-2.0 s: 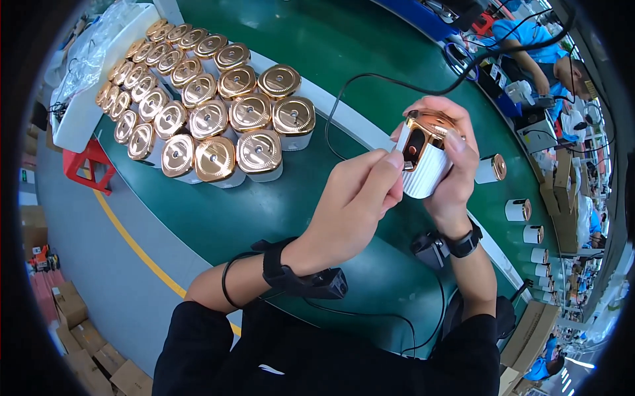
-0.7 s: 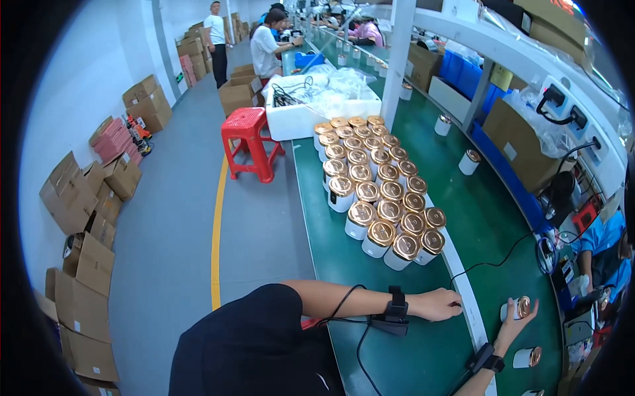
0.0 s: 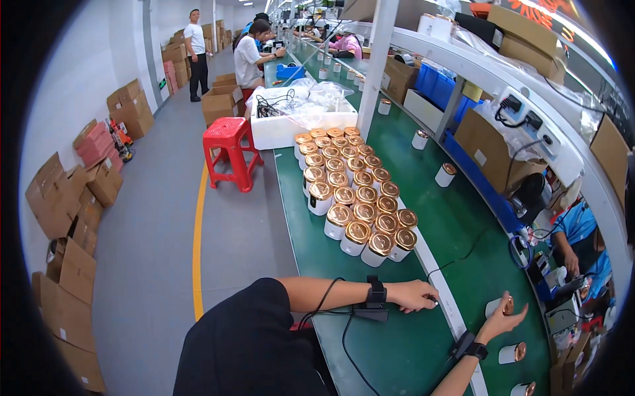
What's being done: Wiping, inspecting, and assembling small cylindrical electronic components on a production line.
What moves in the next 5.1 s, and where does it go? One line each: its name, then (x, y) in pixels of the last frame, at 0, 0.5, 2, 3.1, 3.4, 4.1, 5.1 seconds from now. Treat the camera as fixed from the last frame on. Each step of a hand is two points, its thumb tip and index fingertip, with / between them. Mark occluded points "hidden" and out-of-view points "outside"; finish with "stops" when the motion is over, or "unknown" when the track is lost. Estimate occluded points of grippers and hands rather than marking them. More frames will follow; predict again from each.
black charging cable: (462, 258) (474, 259) (459, 247) (426, 198) (437, 218) (455, 253) (469, 260)
white cylindrical device with gold lid: (498, 307) (521, 351) stops
white cylindrical device with gold lid: (446, 174) (446, 174) (446, 174) (446, 174) (446, 174) (446, 174) (489, 222)
left hand: (434, 304)/(432, 305) (437, 308)/(434, 308) (429, 313)/(418, 317) (418, 318)/(411, 324) (415, 319)/(406, 324) (422, 324)/(411, 327) (435, 287)/(425, 300)
right hand: (510, 296)/(523, 301) (495, 268)/(489, 274) (486, 257)/(478, 275) (489, 266)/(477, 270) (479, 260)/(468, 267) (492, 267)/(481, 279) (488, 226)/(487, 227)

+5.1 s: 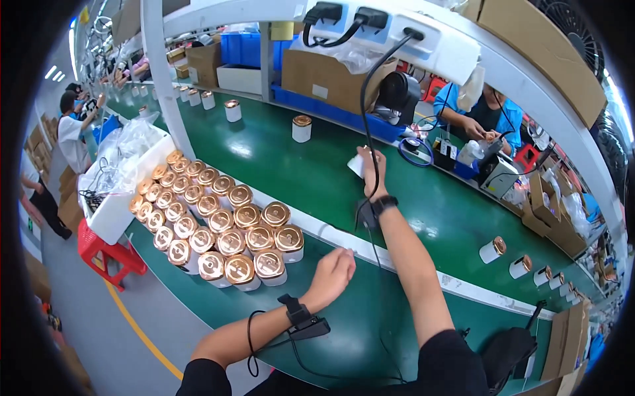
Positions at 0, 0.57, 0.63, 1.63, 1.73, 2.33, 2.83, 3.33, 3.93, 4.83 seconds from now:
black charging cable: (365, 206) (334, 200) (333, 203) (319, 212) (307, 203) (338, 230) (319, 200) (284, 186) (333, 213) (347, 213)
white cylindrical device with gold lid: (360, 162) (372, 231) (370, 233) (365, 233) (403, 211) (491, 246) stops
white cylindrical device with gold lid: (302, 128) (302, 128) (302, 128) (302, 128) (302, 128) (302, 128) (329, 157) (357, 241) (356, 246) (391, 230)
left hand: (350, 256)/(351, 272) (341, 240)/(348, 258) (340, 241)/(346, 259) (330, 242)/(329, 266) (328, 242)/(326, 264) (329, 246)/(337, 263) (324, 238)/(334, 248) (330, 245)/(337, 264) (335, 246)/(340, 270) (337, 243)/(341, 263)
right hand: (361, 151)/(361, 152) (370, 218)/(357, 202) (366, 221)/(356, 202) (353, 225)/(364, 207) (387, 210)/(408, 197) (350, 168)/(373, 150) (342, 149)/(337, 148) (342, 246)/(359, 215) (361, 234)/(360, 219) (387, 222)/(396, 206)

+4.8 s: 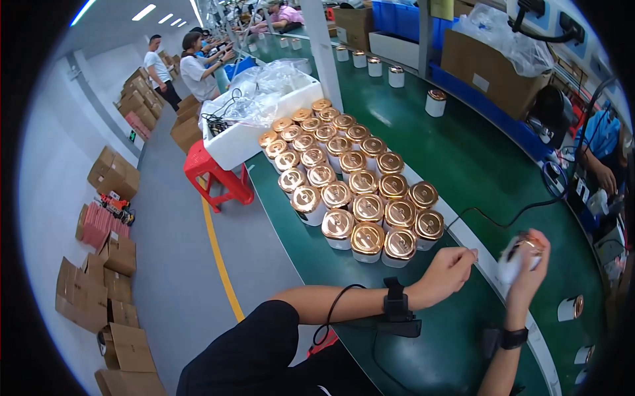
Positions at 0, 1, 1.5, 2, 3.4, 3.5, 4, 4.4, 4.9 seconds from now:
black charging cable: (498, 224) (502, 234) (487, 221) (492, 229) (467, 205) (470, 205) (464, 197) (456, 191) (465, 202)
white cylindrical device with gold lid: (520, 257) (560, 290) stops
left hand: (477, 250)/(471, 271) (483, 269)/(473, 280) (475, 289)/(465, 285) (468, 296)/(467, 290) (466, 258)/(455, 264) (467, 259)/(455, 261) (466, 244)/(455, 251) (463, 229)/(458, 241) (480, 257)/(481, 255)
right hand: (525, 248)/(535, 235) (540, 246)/(537, 264) (536, 253)/(531, 272) (540, 249)/(534, 266) (507, 238)/(508, 244) (509, 237)/(509, 244) (545, 244)/(535, 251) (563, 250)/(549, 260) (572, 266)/(557, 279)

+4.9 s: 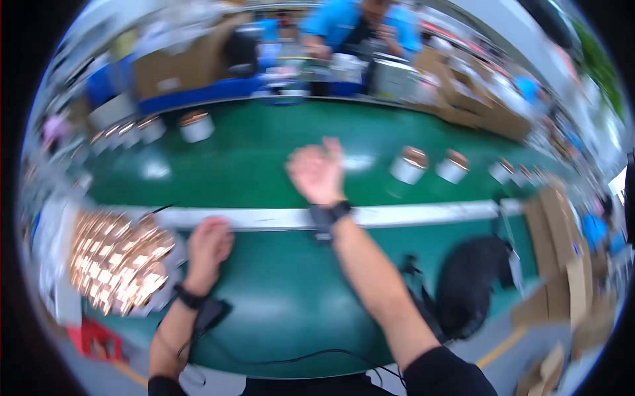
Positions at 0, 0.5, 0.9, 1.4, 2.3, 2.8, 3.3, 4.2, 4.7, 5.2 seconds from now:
black charging cable: (164, 208) (197, 192) (244, 188) (196, 212) (164, 216) (179, 195) (180, 202) (187, 202) (244, 220) (190, 226)
white cylindrical device with gold lid: (196, 126) (196, 126) (209, 127) (212, 209) (202, 226) (205, 216) (190, 234) (249, 171) (249, 178) (249, 178)
white cylindrical device with gold lid: (151, 129) (151, 129) (151, 129) (151, 129) (151, 129) (151, 129) (151, 129) (151, 129) (188, 123) (211, 214)
left hand: (219, 227)/(221, 223) (229, 232)/(229, 230) (231, 232)/(232, 229) (194, 232)/(199, 231) (200, 236)/(204, 243) (195, 238)/(205, 255) (198, 232)/(211, 260) (199, 230)/(210, 252) (208, 232)/(219, 249) (206, 240)/(217, 257)
right hand: (325, 137)/(320, 161) (254, 135)/(255, 146) (204, 128)/(215, 117) (215, 199)/(219, 176) (208, 223)/(214, 195) (222, 200)/(226, 183) (210, 223)/(214, 198) (297, 145)/(311, 137) (189, 117)/(208, 106) (235, 183)/(230, 178)

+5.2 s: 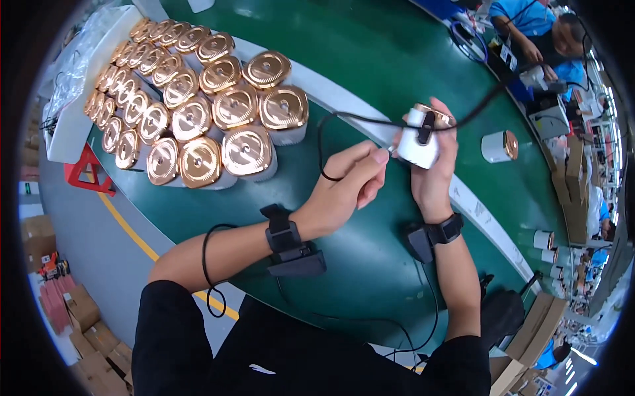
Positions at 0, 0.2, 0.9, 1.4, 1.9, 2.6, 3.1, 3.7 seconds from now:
black charging cable: (367, 120) (386, 124) (386, 84) (410, 142) (427, 172) (407, 109) (420, 96) (414, 94)
white cylindrical device with gold lid: (422, 136) (421, 156) (398, 156) (473, 136) (503, 162) stops
white cylindrical device with gold lid: outside outside outside outside outside (410, 170) (402, 160) (484, 137)
left hand: (383, 154)/(378, 180) (392, 165)/(380, 190) (387, 145)/(369, 176) (373, 147)/(357, 171) (372, 149)/(351, 175) (384, 151)/(373, 180) (390, 139)/(362, 172) (356, 119)/(347, 145)
right hand: (450, 119)/(430, 100) (427, 142)/(431, 112) (412, 134)/(414, 114) (476, 114)/(495, 119) (393, 1)/(396, 4) (420, 143)/(409, 127) (413, 132)/(404, 122) (474, 114)/(491, 115)

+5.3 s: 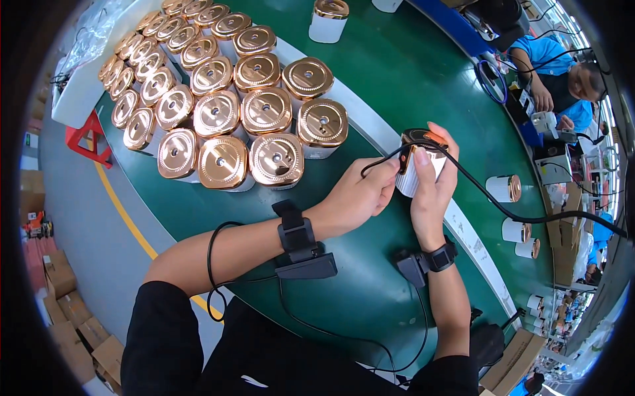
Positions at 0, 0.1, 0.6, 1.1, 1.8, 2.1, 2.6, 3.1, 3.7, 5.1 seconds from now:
black charging cable: (456, 163) (454, 158) (439, 149) (424, 145) (433, 144) (427, 128) (421, 128) (434, 178) (401, 128) (425, 128)
white cylindrical device with gold lid: (421, 162) (419, 162) (479, 140) (512, 183) stops
white cylindrical device with gold lid: (328, 20) (328, 20) (328, 20) (391, 53) (427, 169) (422, 169) (452, 154) (494, 159) stops
white cylindrical device with gold lid: (387, 5) (387, 5) (387, 5) (387, 5) (387, 5) (387, 5) (387, 5) (437, 35) (417, 154) (418, 170)
left hand: (397, 156)/(375, 187) (395, 157)/(373, 188) (393, 160)/(373, 184) (386, 152)/(374, 179) (400, 166)/(377, 191) (398, 161)/(370, 187) (392, 159)/(367, 185) (393, 164)/(376, 190) (374, 143)/(362, 173) (393, 165)/(368, 187)
right hand: (421, 150)/(429, 126) (422, 147)/(427, 127) (480, 126)/(499, 129) (416, 46)/(392, 40) (434, 154)/(434, 127) (425, 155)/(428, 131) (451, 139)/(459, 126) (435, 35)/(464, 41) (418, 145)/(429, 123) (417, 161)/(424, 131)

